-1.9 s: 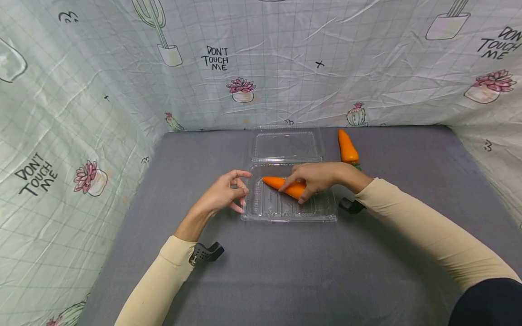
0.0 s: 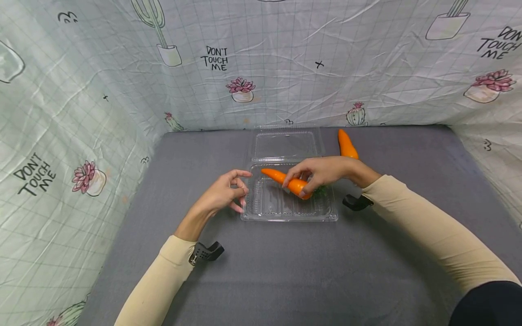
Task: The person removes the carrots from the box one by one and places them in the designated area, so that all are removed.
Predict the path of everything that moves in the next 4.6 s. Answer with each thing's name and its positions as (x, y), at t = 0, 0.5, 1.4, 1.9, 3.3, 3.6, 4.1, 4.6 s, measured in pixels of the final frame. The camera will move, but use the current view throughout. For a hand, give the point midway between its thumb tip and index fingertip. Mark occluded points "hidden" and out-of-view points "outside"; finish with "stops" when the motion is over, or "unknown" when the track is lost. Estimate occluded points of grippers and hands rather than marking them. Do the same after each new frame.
orange toy carrot with green leaves: (292, 183) (291, 175) (305, 163) (316, 160) (346, 147) (351, 145) (359, 141) (368, 140)
right hand: (291, 191) (291, 183) (304, 169) (315, 165) (347, 153) (352, 150) (360, 145) (369, 142)

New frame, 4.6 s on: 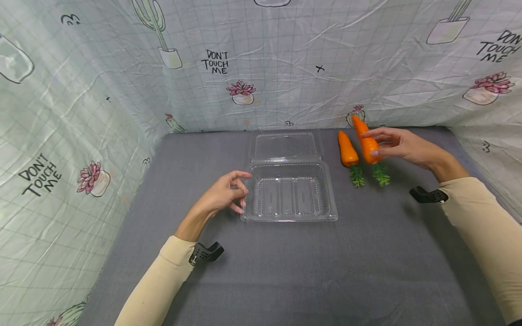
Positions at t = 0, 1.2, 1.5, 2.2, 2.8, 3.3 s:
orange toy carrot with green leaves: (368, 142) (374, 148) (373, 149) stops

